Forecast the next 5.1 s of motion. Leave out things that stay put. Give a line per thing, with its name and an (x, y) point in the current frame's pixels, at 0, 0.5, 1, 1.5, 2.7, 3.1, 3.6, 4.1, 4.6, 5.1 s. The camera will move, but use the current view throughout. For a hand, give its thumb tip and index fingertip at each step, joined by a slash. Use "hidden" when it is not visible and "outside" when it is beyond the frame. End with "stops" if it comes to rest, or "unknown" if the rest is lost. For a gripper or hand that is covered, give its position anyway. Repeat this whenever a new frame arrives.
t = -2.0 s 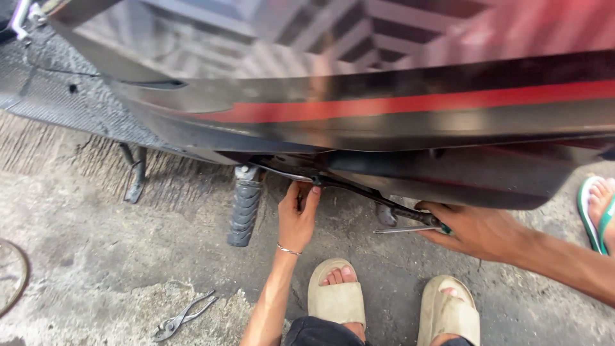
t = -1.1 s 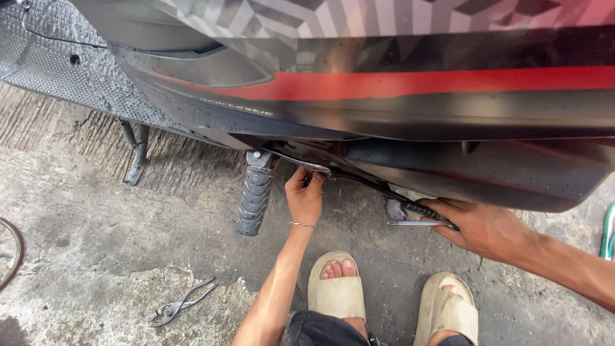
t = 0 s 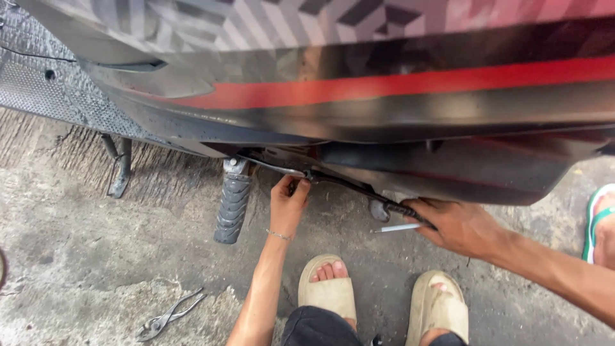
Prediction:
green-handled screwdriver: (423, 225) (423, 224) (422, 225) (421, 224) (414, 221) (429, 240) (421, 245) (423, 233) stops
small metal bolt: hidden hidden hidden hidden hidden (289, 193) (287, 189) (286, 186) (290, 183) (294, 180)
left hand: (306, 177)/(309, 184) (308, 178)/(308, 185) (307, 176)/(311, 185) (308, 175)/(312, 184) (310, 180)/(330, 188) (285, 188)/(294, 182) (286, 185)/(296, 189) (289, 189)/(286, 184) (294, 172)/(301, 176) (299, 175)/(295, 178)
right hand: (417, 227)/(410, 205) (416, 225)/(413, 209) (413, 225)/(412, 210) (413, 225)/(411, 209) (410, 221)/(407, 207) (429, 261)/(416, 204) (447, 263)/(406, 234) (438, 253)/(417, 225) stops

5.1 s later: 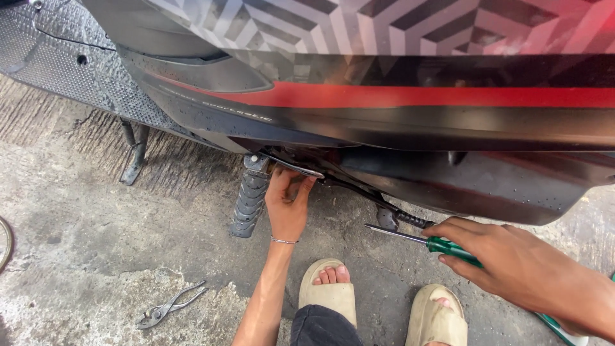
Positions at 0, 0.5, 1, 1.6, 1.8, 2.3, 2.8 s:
green-handled screwdriver: (431, 243) (426, 261) (431, 263) (425, 264) stops
right hand: (442, 261)/(424, 234) (437, 277)/(427, 261) (443, 278)/(425, 253) (436, 278)/(421, 259) (434, 277)/(418, 258) stops

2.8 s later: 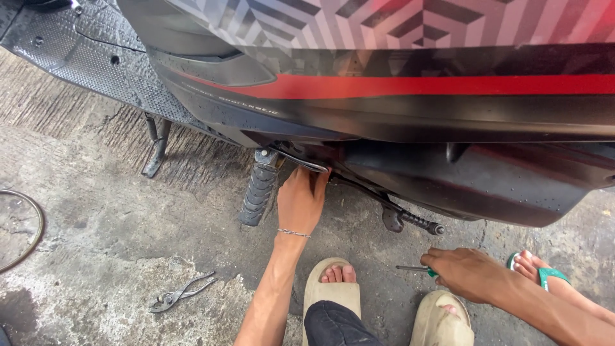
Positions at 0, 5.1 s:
left hand: (325, 171)/(315, 178) outside

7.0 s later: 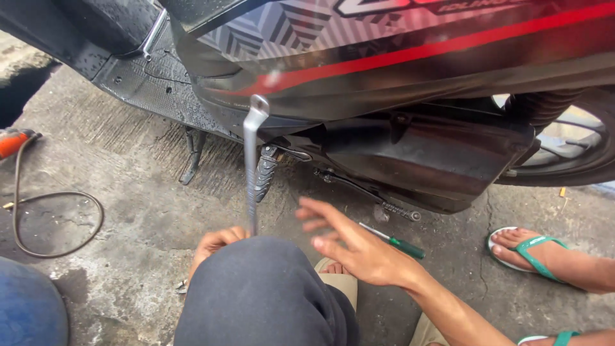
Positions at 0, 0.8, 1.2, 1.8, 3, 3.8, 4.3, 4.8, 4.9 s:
silver offset ring wrench: (251, 178) (325, 234) (299, 218) (309, 217) (321, 218) (282, 214) (291, 226) (305, 221) (306, 220)
left hand: (245, 260)/(241, 244) (326, 238)/(327, 218) (299, 206)/(309, 194) (306, 200)/(317, 192) (316, 213)/(310, 209) (243, 213)/(254, 211) (286, 237)/(290, 225) (307, 221)/(308, 214) (311, 219)/(316, 214)
right hand: (318, 242)/(302, 207) (318, 224)/(310, 218) (319, 225)/(315, 202) (320, 240)/(318, 216) (340, 234)/(337, 224) (330, 205)/(325, 192) (306, 178)/(298, 180) (312, 169)/(304, 174) (313, 168)/(303, 174)

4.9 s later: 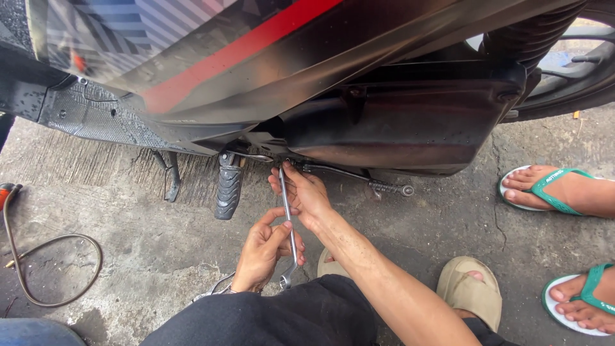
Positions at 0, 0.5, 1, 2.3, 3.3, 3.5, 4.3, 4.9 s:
silver offset ring wrench: (288, 223) (279, 224) (275, 223) (267, 189) (257, 164) (248, 166) (304, 220) (308, 221)
left hand: (291, 222)/(298, 214) (282, 217)/(295, 219) (274, 217)/(276, 228) (263, 202)/(273, 190) (256, 172)/(261, 167) (252, 172)/(255, 172) (298, 206)/(309, 209) (300, 205)/(316, 211)
right hand: (283, 163)/(276, 172) (289, 161)/(282, 168) (288, 163)/(283, 165) (297, 161)/(294, 165) (296, 162)/(297, 168) (299, 164)/(296, 167) (287, 168)/(277, 185) (286, 170)/(274, 184)

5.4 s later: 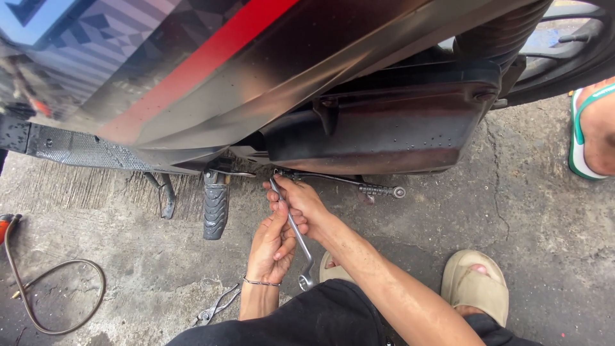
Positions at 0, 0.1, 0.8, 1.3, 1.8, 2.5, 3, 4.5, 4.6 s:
silver offset ring wrench: (294, 227) (292, 225) (289, 221) (271, 237) (263, 232) (247, 176) (237, 175) (282, 228) (268, 223)
left hand: (280, 205)/(298, 214) (279, 200)/(296, 212) (276, 189)/(294, 205) (266, 199)/(278, 221) (263, 206)/(278, 224) (255, 174)/(260, 176) (244, 173)/(247, 163) (269, 193)/(283, 209) (266, 190)/(282, 204)
right hand: (274, 173)/(266, 190) (273, 172)/(266, 190) (278, 171)/(270, 182) (275, 178)/(263, 187) (298, 170)/(290, 177) (297, 172)/(297, 176) (297, 173)/(298, 176) (284, 180)/(275, 188) (285, 182)/(276, 188)

